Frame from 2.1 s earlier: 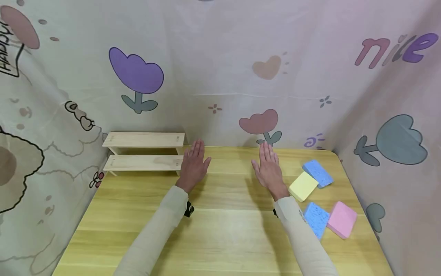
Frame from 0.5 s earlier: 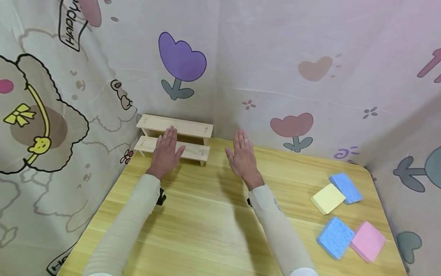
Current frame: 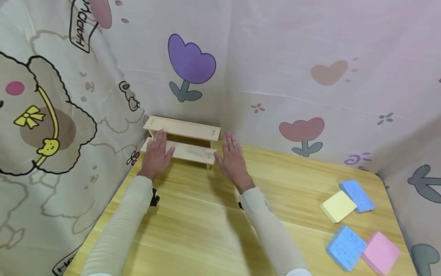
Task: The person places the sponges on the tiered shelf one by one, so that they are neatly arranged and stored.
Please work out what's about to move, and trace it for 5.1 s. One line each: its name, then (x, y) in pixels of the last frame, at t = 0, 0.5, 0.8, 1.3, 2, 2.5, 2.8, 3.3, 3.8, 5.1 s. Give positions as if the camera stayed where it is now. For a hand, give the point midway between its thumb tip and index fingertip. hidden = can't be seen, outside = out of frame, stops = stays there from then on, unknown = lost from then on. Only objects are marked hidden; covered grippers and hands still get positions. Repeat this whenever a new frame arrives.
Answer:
wooden two-tier shelf: (181, 140) (181, 140) (181, 140) (181, 140) (181, 141) (181, 141) (183, 142) (189, 147) (195, 153) (225, 167)
left hand: (163, 139) (155, 142) (152, 145) (154, 148) unknown
right hand: (215, 144) (199, 147) (191, 151) (190, 156) unknown

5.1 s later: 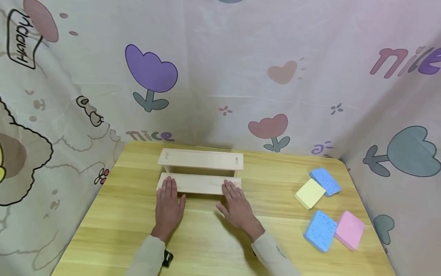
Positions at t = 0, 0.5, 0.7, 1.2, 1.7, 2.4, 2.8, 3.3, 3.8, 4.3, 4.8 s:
wooden two-tier shelf: (200, 172) (215, 175) (221, 176) (231, 178) stops
left hand: (174, 189) (190, 192) (196, 193) (205, 195) (205, 195) (190, 190) stops
right hand: (216, 196) (231, 200) (237, 200) (246, 203) unknown

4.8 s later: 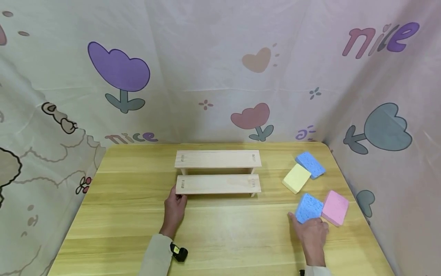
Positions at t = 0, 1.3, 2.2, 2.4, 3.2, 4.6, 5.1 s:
blue sponge: (309, 209) (308, 208) (305, 187) (303, 179) (275, 154) (209, 146) (199, 153)
right hand: (302, 223) (305, 222) (308, 200) (306, 191) (281, 161) (214, 149) (203, 155)

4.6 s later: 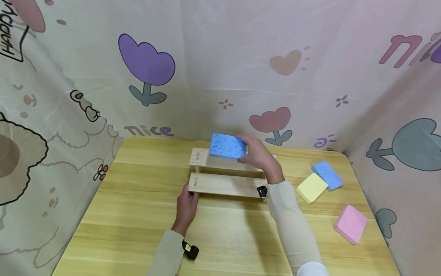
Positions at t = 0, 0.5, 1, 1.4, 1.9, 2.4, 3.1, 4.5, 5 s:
blue sponge: (227, 146) (216, 153) (214, 154) stops
right hand: (232, 150) (219, 155) (217, 156) (216, 157) (217, 157) (217, 157) (216, 153) (262, 149) (290, 159)

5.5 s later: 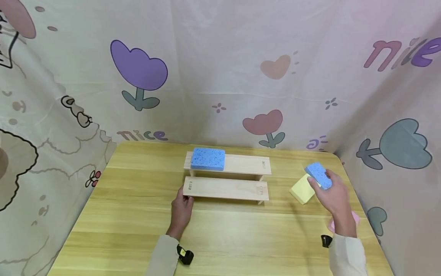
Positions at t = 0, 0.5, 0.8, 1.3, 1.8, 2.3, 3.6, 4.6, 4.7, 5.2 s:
pink sponge: (343, 221) (343, 221) (343, 221) (343, 221) (343, 221) (343, 221) (348, 220) (354, 219) (355, 218) (356, 214)
right hand: (318, 174) (335, 192) (344, 206) (344, 223) (337, 228) (336, 231) (341, 235) (349, 235) (351, 235) (353, 230)

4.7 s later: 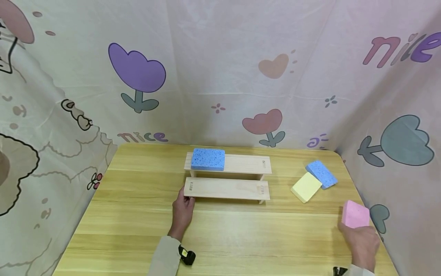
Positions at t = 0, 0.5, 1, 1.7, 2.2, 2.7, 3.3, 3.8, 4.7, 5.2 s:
pink sponge: (356, 216) (357, 212) (355, 204) (339, 184) (320, 172) (301, 165) (278, 160) (262, 159) (244, 160) (242, 161)
right hand: (353, 233) (355, 228) (352, 220) (341, 194) (324, 181) (304, 172) (282, 166) (266, 163) (247, 163) (245, 163)

